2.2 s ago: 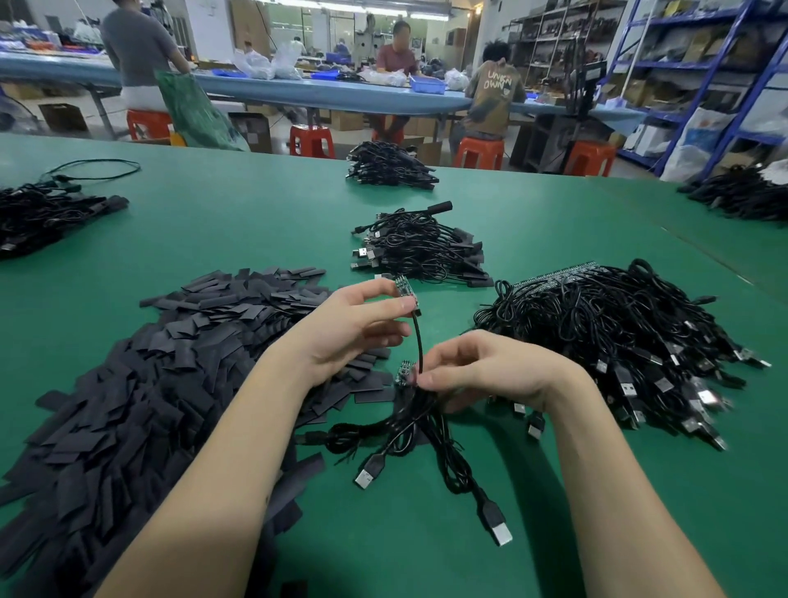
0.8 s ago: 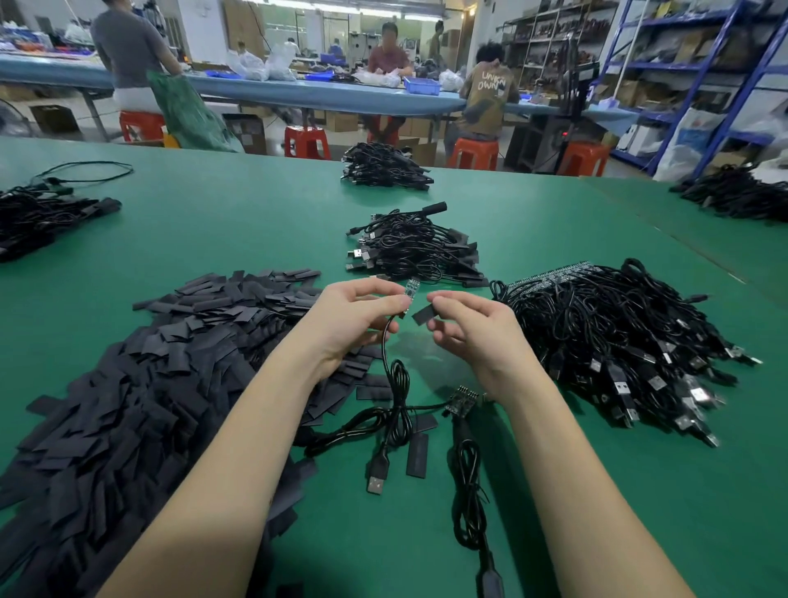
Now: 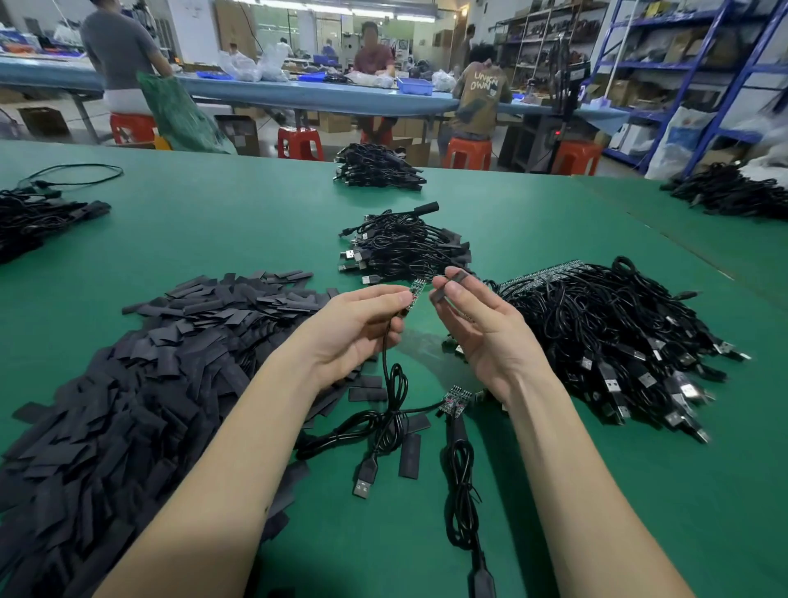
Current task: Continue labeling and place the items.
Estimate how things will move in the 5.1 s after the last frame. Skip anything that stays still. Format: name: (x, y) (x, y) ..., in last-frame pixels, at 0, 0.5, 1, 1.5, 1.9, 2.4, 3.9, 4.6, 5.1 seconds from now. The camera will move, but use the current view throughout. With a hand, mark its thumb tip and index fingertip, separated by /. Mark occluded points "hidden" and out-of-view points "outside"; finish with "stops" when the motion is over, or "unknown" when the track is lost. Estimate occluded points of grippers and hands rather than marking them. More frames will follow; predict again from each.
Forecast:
flat black sleeve label: (453, 280) (448, 278) (456, 281) (457, 282) (444, 297) (453, 300) (442, 303) (437, 300) (445, 292)
left hand: (414, 301)/(416, 296) (418, 307)/(426, 303) (416, 311)/(424, 306) (420, 316)/(428, 312) (418, 326)/(427, 321) (432, 308)/(422, 307) (438, 321)/(430, 310) stops
right hand: (446, 289)/(443, 273) (447, 287)/(441, 264) (454, 285)/(451, 266) (455, 287)/(453, 268) (443, 303)/(437, 282) (449, 302)/(444, 283) (441, 295)/(431, 296) (438, 289)/(443, 268) (438, 288)/(444, 269)

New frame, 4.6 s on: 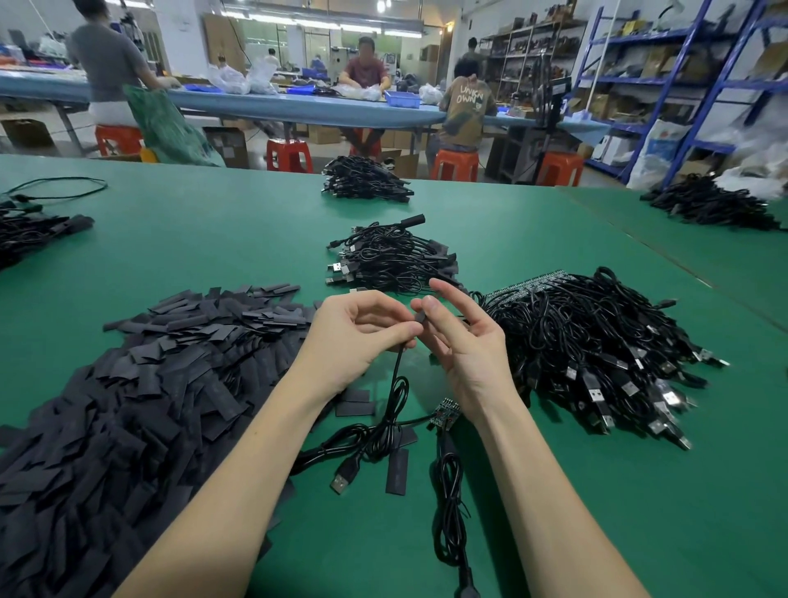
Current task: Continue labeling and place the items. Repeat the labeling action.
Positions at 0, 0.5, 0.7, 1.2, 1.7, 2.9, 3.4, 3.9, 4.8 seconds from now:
coiled black USB cable: (389, 415) (389, 414) (391, 414) (408, 382) (430, 308) hidden hidden hidden hidden
coiled black USB cable: (448, 507) (448, 507) (448, 507) (448, 507) (448, 507) (448, 507) (443, 501) (429, 452) (433, 414)
coiled black USB cable: (332, 445) (332, 445) (332, 445) (332, 445) (332, 445) (332, 445) (332, 445) (336, 465) (342, 455)
flat black sleeve label: (422, 313) (430, 305) (430, 305) (420, 264) (502, 256) hidden hidden hidden hidden
left hand: (420, 332)/(413, 322) (421, 329)/(416, 319) (423, 330)/(415, 320) (416, 285)/(408, 282) (415, 323)/(422, 308) (403, 324)/(402, 331) (416, 347)/(413, 361) (419, 343)/(417, 341) (401, 345)/(396, 341)
right hand: (423, 302)/(428, 281) (423, 301)/(429, 282) (423, 302)/(430, 283) (402, 341)/(394, 319) (436, 292)/(436, 291) (456, 385)/(417, 392) (413, 418)/(418, 389) (412, 353)/(418, 327) (422, 312)/(423, 306)

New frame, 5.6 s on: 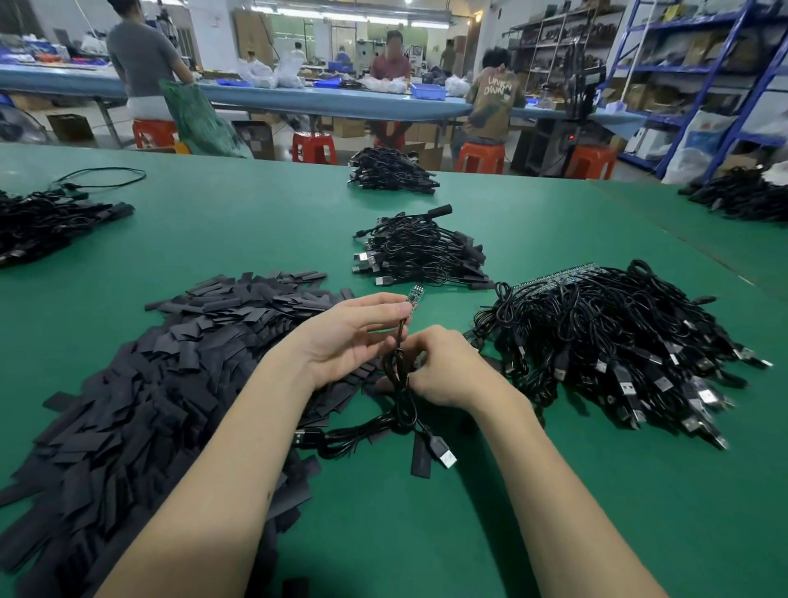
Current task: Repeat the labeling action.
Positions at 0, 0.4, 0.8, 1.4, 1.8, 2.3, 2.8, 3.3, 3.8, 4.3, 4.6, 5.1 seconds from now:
coiled black USB cable: (400, 388) (398, 388) (404, 384) (412, 395) (407, 400) (398, 406) (383, 413) (409, 389) stops
flat black sleeve label: hidden hidden (422, 324) (432, 344) (477, 287) (465, 296) (451, 315) (468, 302) (463, 304) (464, 306) (463, 306) (457, 311)
left hand: (409, 313)/(413, 306) (408, 311)/(411, 304) (416, 307)/(418, 300) (432, 322)/(438, 312) (432, 325)/(430, 321) (436, 336)/(426, 326) (435, 346)/(414, 329) (445, 331)/(444, 320) (447, 332)/(447, 321) (453, 334)/(441, 321) (450, 332)/(440, 323) (449, 335)/(437, 327)
right hand: (389, 374)/(393, 370) (386, 368)/(389, 366) (430, 317)/(424, 321) (422, 344)/(421, 326) (474, 288)/(472, 276) (462, 299)/(459, 287) (449, 319)/(439, 298) (461, 303)/(459, 300) (456, 306)/(450, 304) (459, 305)/(452, 303) (459, 306)/(450, 304) (453, 317)/(442, 314)

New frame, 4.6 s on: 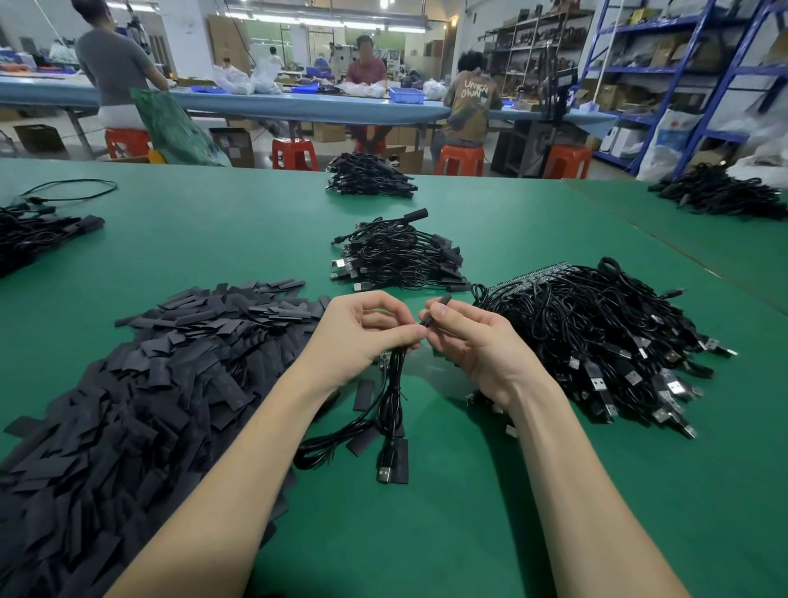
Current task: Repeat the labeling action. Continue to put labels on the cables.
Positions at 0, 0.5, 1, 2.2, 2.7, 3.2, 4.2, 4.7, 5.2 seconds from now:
coiled black USB cable: (390, 395) (387, 394) (397, 396) (415, 350) (404, 220) hidden hidden hidden hidden
coiled black USB cable: (332, 441) (332, 441) (332, 441) (332, 441) (332, 441) (332, 441) (347, 423) stops
flat black sleeve label: (436, 309) (430, 315) (425, 312) (457, 290) (457, 232) hidden hidden hidden hidden
flat black sleeve label: hidden hidden hidden (397, 419) (397, 419) (397, 419) (397, 419) (394, 401) (400, 327)
left hand: (424, 336)/(413, 327) (423, 339)/(411, 332) (419, 337)/(413, 326) (440, 360)/(422, 330) (405, 224)/(406, 215) (391, 245)/(388, 243) (395, 336)/(396, 330) (386, 326)/(386, 322) (387, 325)/(387, 321)
right hand: (431, 310)/(423, 308) (426, 321)/(416, 318) (421, 306)/(424, 289) (466, 272)/(472, 266) (412, 316)/(412, 328) (414, 327)/(408, 339) (405, 372)/(415, 357) (397, 396)/(402, 386) (403, 319)/(407, 312)

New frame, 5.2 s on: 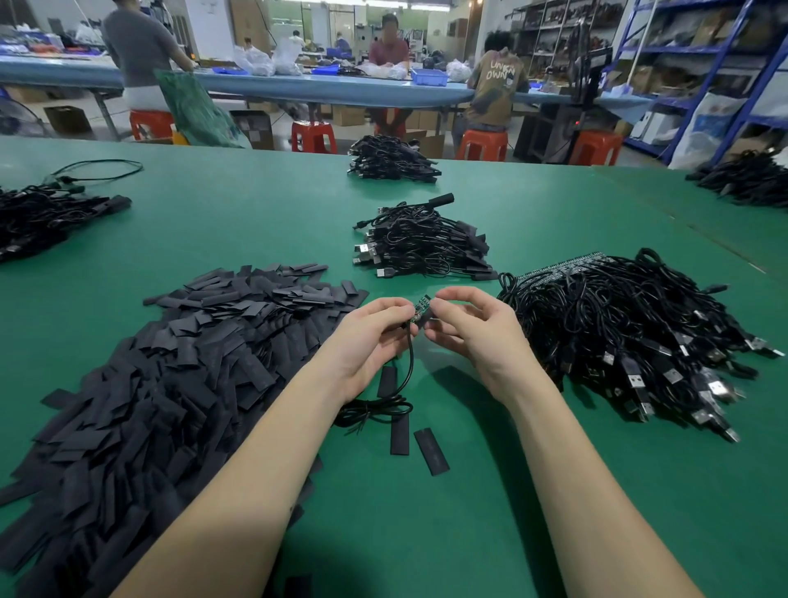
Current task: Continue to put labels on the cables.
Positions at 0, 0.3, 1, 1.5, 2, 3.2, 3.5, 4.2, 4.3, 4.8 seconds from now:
coiled black USB cable: (373, 409) (372, 409) (373, 412) (372, 422) (376, 413) (378, 416) (378, 414) (377, 414) (376, 414) (435, 332)
flat black sleeve label: (426, 316) (425, 312) (455, 298) (455, 323) (477, 306) (460, 312) (453, 310) (446, 312) (447, 314) (508, 281)
left hand: (413, 313)/(414, 308) (413, 312)/(415, 309) (422, 318)/(421, 312) (436, 335)/(434, 331) (447, 342)/(447, 327) (452, 341)/(446, 330) (446, 341)/(439, 328) (442, 338)/(436, 332) (445, 340)/(438, 333) (449, 338)/(455, 323)
right hand: (431, 307)/(434, 300) (419, 323)/(427, 299) (443, 313)/(449, 295) (450, 341)/(449, 319) (472, 315)/(473, 299) (453, 317)/(449, 303) (449, 308)/(448, 289) (441, 313)/(443, 294) (442, 313)/(443, 294) (520, 266)/(528, 267)

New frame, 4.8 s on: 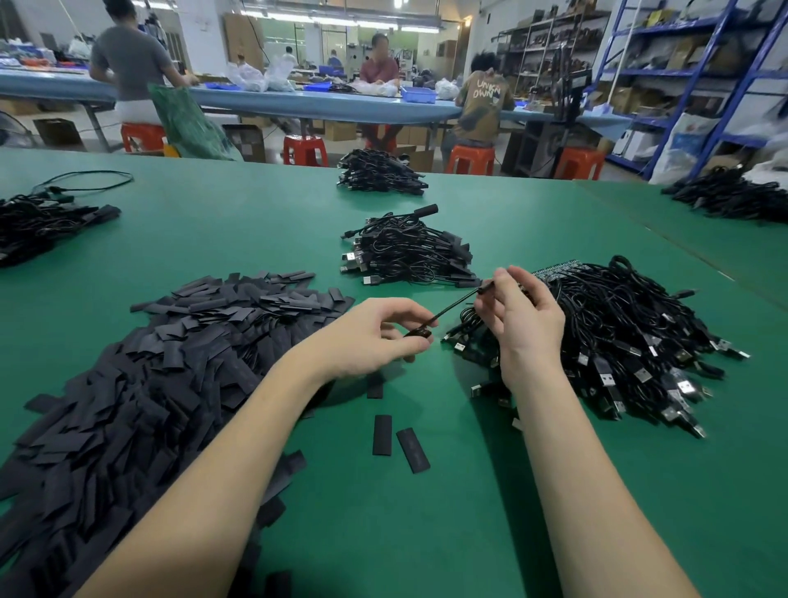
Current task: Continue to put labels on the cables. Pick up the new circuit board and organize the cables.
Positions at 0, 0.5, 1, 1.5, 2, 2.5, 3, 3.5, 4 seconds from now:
coiled black USB cable: (416, 333) (399, 259) (403, 227) hidden hidden hidden hidden hidden hidden
circuit board strip with black cables: (557, 296) (557, 296) (557, 296) (557, 296) (547, 283) (537, 251) (485, 227) (443, 259) (398, 346)
left hand: (430, 339)/(436, 326) (404, 270)/(414, 260) (410, 218)/(412, 216) (447, 243)/(447, 241) (520, 270)/(509, 272) (505, 224)/(508, 225) (437, 178)/(441, 195) (393, 221)/(427, 249) (360, 294)/(377, 284)
right hand: (497, 271)/(505, 272) (386, 331)/(398, 348) (387, 332)/(395, 351) (392, 325)/(395, 344) (522, 279)/(508, 295) (565, 256)/(572, 250) (548, 207)/(571, 202) (516, 210)/(443, 251) (457, 284)/(430, 321)

